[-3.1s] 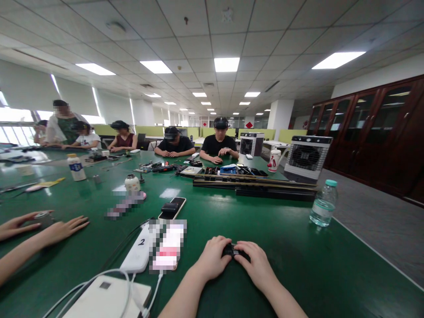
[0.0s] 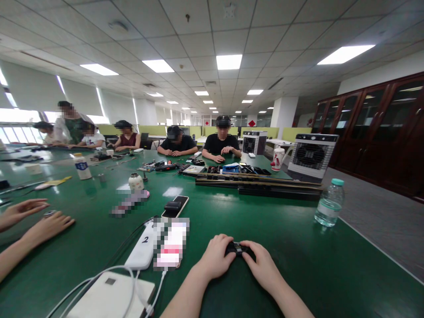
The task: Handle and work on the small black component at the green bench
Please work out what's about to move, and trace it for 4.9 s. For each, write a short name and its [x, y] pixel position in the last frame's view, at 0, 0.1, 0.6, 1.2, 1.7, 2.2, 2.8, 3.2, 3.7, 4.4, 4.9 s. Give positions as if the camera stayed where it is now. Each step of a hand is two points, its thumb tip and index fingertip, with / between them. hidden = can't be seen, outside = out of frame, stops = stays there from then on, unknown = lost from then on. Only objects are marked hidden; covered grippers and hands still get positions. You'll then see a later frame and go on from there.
small black plastic component: [235, 248] [235, 248] [235, 249] [234, 249] [234, 249] [236, 250] [236, 249] [236, 250] [234, 251] [234, 249] [234, 239]
small silver metal insert: [238, 249] [238, 249] [239, 249] [238, 250] [238, 249] [250, 238] [255, 236] [245, 246] [241, 252] [239, 250] [237, 239]
left hand: [233, 254]/[235, 241] [234, 255]/[235, 239] [234, 254]/[236, 243] [233, 255]/[235, 243] [234, 255]/[236, 242] [234, 257]/[236, 243] [233, 256]/[236, 242] [234, 258]/[236, 243] [233, 257]/[236, 243] [232, 255]/[235, 239] [230, 244]/[230, 232]
right hand: [245, 253]/[239, 245] [245, 252]/[239, 246] [245, 252]/[239, 246] [240, 253]/[238, 248] [241, 254]/[238, 249] [252, 242]/[250, 237] [256, 240]/[255, 233] [246, 249]/[243, 245] [242, 255]/[238, 250] [244, 255]/[240, 246] [242, 244]/[237, 236]

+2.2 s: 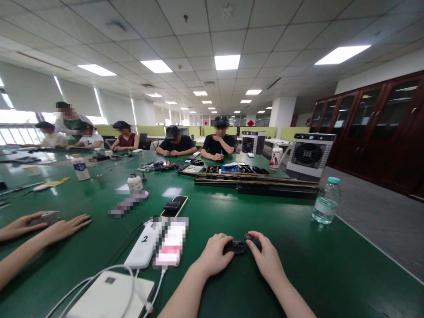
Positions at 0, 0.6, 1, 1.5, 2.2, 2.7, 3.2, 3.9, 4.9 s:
small black plastic component: [235, 247] [234, 247] [234, 248] [233, 249] [233, 246] [233, 237] [231, 239] stops
small silver metal insert: [248, 236] [253, 234] [243, 244] [239, 250] [237, 248] [235, 237] [232, 240] stops
left hand: [232, 254]/[234, 241] [231, 254]/[234, 240] [232, 256]/[235, 241] [231, 255]/[234, 241] [231, 253]/[233, 237] [229, 242]/[229, 230] [226, 244]/[227, 232] stops
right hand: [249, 240]/[248, 235] [254, 237]/[252, 231] [244, 247]/[241, 243] [240, 253]/[236, 247] [242, 253]/[238, 244] [240, 242]/[235, 234] [238, 244]/[233, 236] [238, 245]/[233, 238] [234, 245]/[232, 241]

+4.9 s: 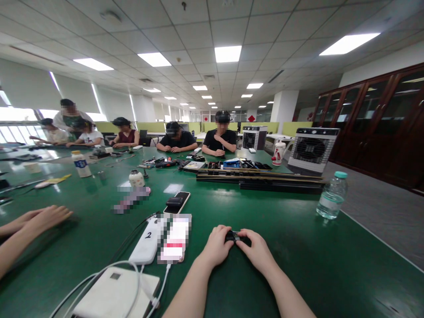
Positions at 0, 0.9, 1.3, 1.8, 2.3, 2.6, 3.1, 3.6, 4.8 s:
small silver metal insert: [237, 238] [236, 238] [237, 237] [243, 232] [254, 223] [258, 221] [247, 230] [239, 234] [237, 240]
right hand: [239, 241]/[237, 236] [239, 241]/[237, 236] [240, 241]/[237, 235] [244, 233]/[242, 228] [255, 226]/[253, 220] [258, 223]/[257, 218] [248, 233]/[245, 227] [241, 237]/[238, 232] [239, 244]/[236, 238]

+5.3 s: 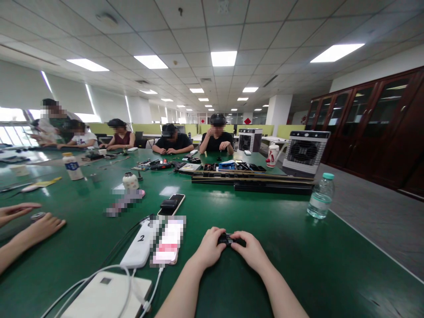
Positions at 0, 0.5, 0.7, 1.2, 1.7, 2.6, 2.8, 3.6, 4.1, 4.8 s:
small silver metal insert: [231, 240] [230, 240] [230, 240] [230, 239] [231, 238] [230, 239] [230, 238] [231, 239] [232, 236] [243, 226]
right hand: [233, 244]/[230, 239] [235, 244]/[231, 236] [235, 244]/[231, 236] [235, 244]/[231, 236] [235, 242]/[231, 235] [235, 242]/[232, 236] [235, 238]/[232, 234] [232, 242]/[230, 237] [234, 238]/[232, 235] [243, 228]/[244, 224]

